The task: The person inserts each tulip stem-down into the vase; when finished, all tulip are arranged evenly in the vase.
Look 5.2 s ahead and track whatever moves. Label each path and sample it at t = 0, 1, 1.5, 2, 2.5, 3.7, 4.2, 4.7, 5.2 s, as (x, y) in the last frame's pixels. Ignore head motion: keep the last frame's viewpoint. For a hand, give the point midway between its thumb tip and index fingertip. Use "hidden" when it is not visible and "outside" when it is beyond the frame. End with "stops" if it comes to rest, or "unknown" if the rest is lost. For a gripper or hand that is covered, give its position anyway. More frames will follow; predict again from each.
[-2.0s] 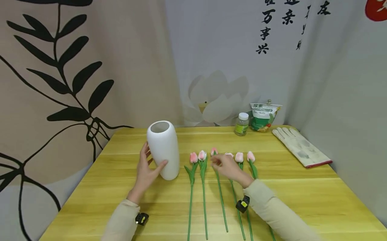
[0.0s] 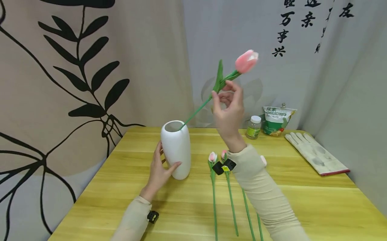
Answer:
pink tulip: (216, 91) (182, 110) stops
pale pink tulip: (213, 179) (213, 179) (214, 179) (211, 177) (209, 140) (177, 109) (174, 119) stops
right hand: (215, 88) (203, 149) (208, 172) (206, 168) (206, 131) (173, 122) (187, 132) (221, 164) (224, 173)

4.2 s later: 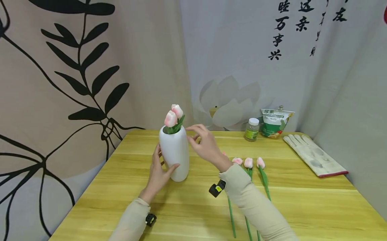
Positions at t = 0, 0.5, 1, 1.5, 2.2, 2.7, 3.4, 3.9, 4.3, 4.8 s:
pink tulip: (230, 209) (226, 177) (226, 177) (226, 130) (189, 95) (173, 108) (177, 106) stops
pink tulip: (238, 163) (238, 163) (238, 163) (238, 163) (238, 163) (238, 163) (238, 163) (238, 163) (237, 180) (224, 146)
right hand: (184, 134) (219, 166) (222, 175) (221, 126) (184, 96) (172, 127) (200, 133) (236, 169) (230, 178) (219, 143)

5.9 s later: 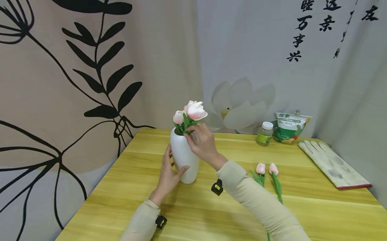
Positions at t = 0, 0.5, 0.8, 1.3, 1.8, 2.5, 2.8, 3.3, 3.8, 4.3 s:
pale pink tulip: (261, 177) (261, 177) (261, 177) (263, 190) (256, 185) (227, 95) (193, 88) (191, 74) (173, 105) (187, 84)
right hand: (182, 132) (199, 138) (235, 153) (254, 185) (247, 184) (218, 93) (185, 89) (185, 71) (170, 101) (181, 84)

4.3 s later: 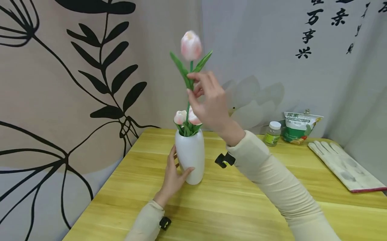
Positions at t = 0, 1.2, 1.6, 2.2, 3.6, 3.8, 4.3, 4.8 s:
pink tulip: (195, 118) (195, 118) (195, 118) (195, 118) (195, 118) (195, 118) (195, 118) (202, 122)
pale pink tulip: (190, 84) (177, 124) stops
pale pink tulip: (293, 198) (293, 198) (288, 189) (284, 183) (181, 77) (177, 106) (182, 116) (183, 114)
right hand: (185, 84) (223, 169) unknown

